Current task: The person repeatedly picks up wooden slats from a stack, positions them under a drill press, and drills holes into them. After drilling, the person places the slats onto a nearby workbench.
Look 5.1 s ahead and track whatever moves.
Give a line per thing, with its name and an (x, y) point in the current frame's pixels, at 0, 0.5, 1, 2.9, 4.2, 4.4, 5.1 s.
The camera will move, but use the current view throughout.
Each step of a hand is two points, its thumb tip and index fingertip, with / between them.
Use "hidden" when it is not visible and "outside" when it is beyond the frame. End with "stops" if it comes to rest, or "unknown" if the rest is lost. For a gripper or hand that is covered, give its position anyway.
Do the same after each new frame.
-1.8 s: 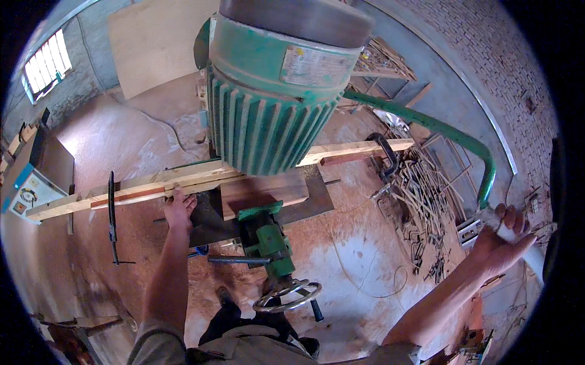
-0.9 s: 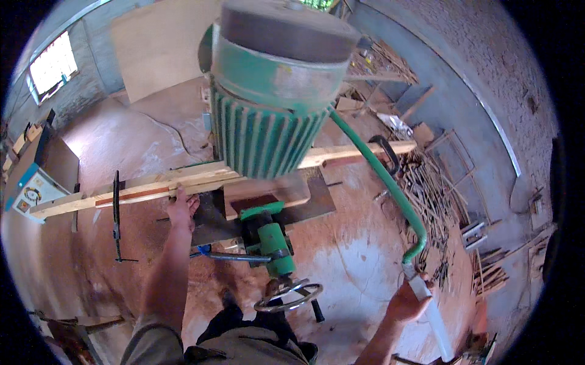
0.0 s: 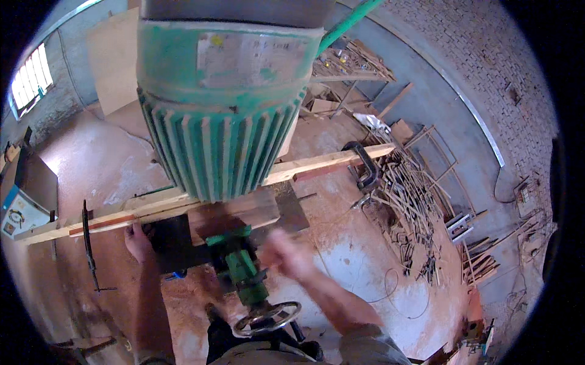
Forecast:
pale mortised wooden slat: (199, 204) (239, 192) (238, 192) (239, 195) (239, 195) (239, 195) (253, 184)
bent green feed lever with white grip: (358, 14) (358, 14) (358, 14) (451, 156) (431, 22) (337, 28) (337, 28)
black vise clamp lever: (258, 276) (279, 266) (279, 266) (279, 266) (279, 266) (204, 288) (291, 260)
green ribbed drill motor head: (227, 96) (227, 96) (227, 96) (222, 124) (233, 106) (227, 97) (227, 97)
left hand: (135, 220)/(136, 219) (182, 206)/(180, 206) (188, 206)/(185, 207) (166, 251)/(164, 244) (166, 272)/(173, 263) (156, 275)/(169, 260) (283, 288)/(270, 260)
right hand: (274, 236)/(271, 242) (291, 198)/(288, 197) (304, 194)/(300, 190) (526, 266)/(514, 254) (526, 97)/(514, 77) (326, 153)/(320, 161) (300, 168)/(292, 171)

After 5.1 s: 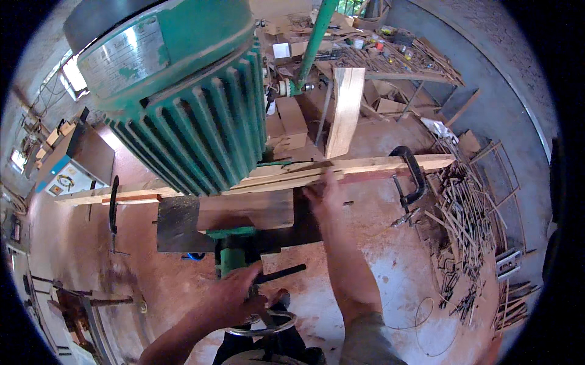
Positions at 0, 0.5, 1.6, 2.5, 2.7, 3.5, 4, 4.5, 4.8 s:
pale mortised wooden slat: (270, 182) (273, 232) outside hidden hidden hidden hidden hidden hidden
black vise clamp lever: (280, 273) (261, 286) hidden hidden hidden hidden hidden hidden hidden
left hand: (263, 299)/(259, 266) (204, 320)/(176, 290) outside unknown
right hand: (329, 169)/(322, 171) (385, 196)/(366, 178) (99, 341)/(100, 341) outside outside (86, 362)/(82, 357) outside/(91, 362) outside outside

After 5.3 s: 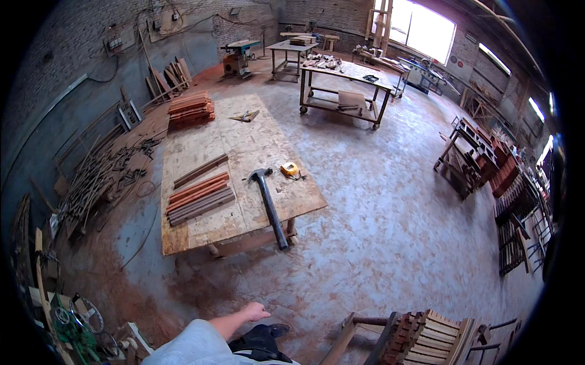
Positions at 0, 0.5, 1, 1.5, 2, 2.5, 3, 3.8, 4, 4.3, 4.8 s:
left hand: (269, 316)/(262, 314) (260, 328)/(254, 326) (257, 329)/(252, 327) (260, 328)/(254, 327) (263, 319)/(258, 318) (271, 308)/(266, 306) (267, 313)/(261, 309) outside outside outside outside
right hand: outside outside outside outside outside outside outside outside outside outside (124, 359)/outside

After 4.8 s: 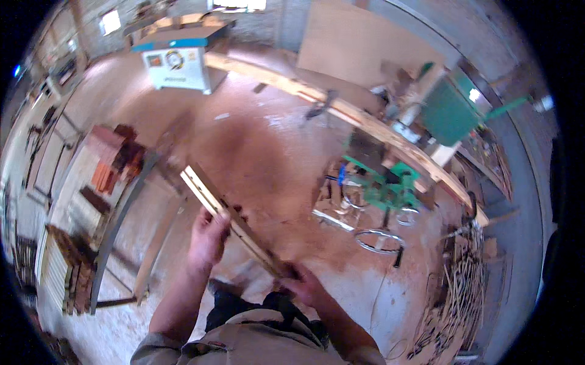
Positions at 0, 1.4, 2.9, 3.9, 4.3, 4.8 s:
pale mortised wooden slat: (234, 225) (336, 143) (325, 185) (317, 178) (303, 163) (340, 139)
metal air blow gun: hidden (472, 206) (478, 210) (467, 222) (455, 236) (458, 234)
left hand: (225, 214)/(227, 207) (299, 125)/(305, 125) (306, 176)/(305, 171) (306, 157)/(306, 155) (281, 147)/(283, 145) (318, 120)/(317, 120)
right hand: (282, 283)/(278, 267) (444, 202)/(450, 197) (478, 216)/(476, 214) (469, 230)/(468, 226) (459, 236)/(459, 233) (438, 205)/(446, 188)

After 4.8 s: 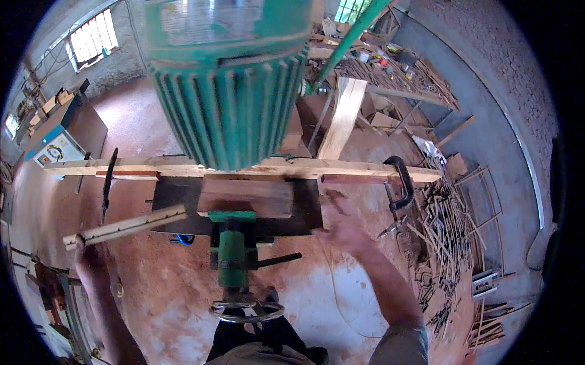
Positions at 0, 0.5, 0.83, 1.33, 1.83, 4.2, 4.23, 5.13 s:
pale mortised wooden slat: (125, 227) (143, 182) (158, 165) (198, 172) (192, 174) (199, 177) (198, 178) (203, 176)
bent green feed lever with white grip: (359, 27) (359, 27) (359, 27) (359, 27) (359, 27) (506, 143) (496, 149) (408, 253)
green ribbed drill motor head: (229, 73) (229, 73) (229, 73) (229, 73) (229, 73) (266, 86) (263, 87) (230, 92)
left hand: (80, 241)/(86, 233) (107, 189)/(112, 184) (122, 161)/(126, 161) (168, 171)/(172, 173) (179, 175)/(184, 177) (170, 173)/(174, 175) stops
right hand: (321, 229)/(326, 198) (276, 216)/(268, 187) (274, 219)/(269, 187) (301, 225)/(309, 199) (327, 267)/(324, 259) unknown

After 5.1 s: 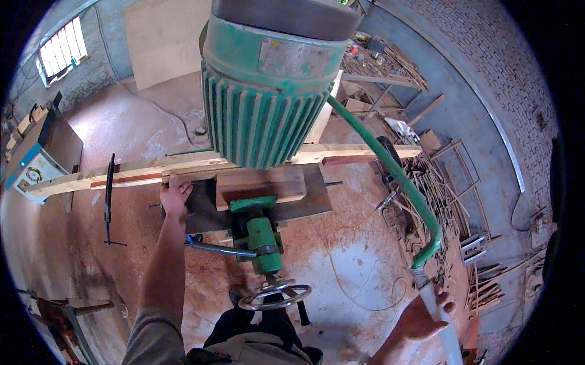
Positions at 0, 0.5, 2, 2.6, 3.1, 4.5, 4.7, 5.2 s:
pale mortised wooden slat: (229, 168) (228, 170) (250, 170) (269, 167) stops
bent green feed lever with white grip: (420, 205) (452, 173) (352, 48) (352, 48) (352, 48) (481, 108) (479, 135) (449, 195)
black vise clamp lever: (223, 250) (223, 250) (223, 250) (223, 250) (228, 234) (220, 252) stops
green ribbed drill motor head: (270, 84) (273, 76) (268, 69) (268, 69) (268, 69) (283, 69) (287, 75) (282, 82)
left hand: (174, 175)/(177, 177) (164, 175)/(167, 176) (200, 173)/(197, 176) (220, 174)/(217, 169) (182, 204)/(179, 200) (187, 212)/(186, 209) stops
right hand: (445, 327)/(449, 305) (495, 309)/(504, 281) (313, 176)/(312, 174) (321, 170)/(316, 169) (232, 225)/(227, 226) unknown

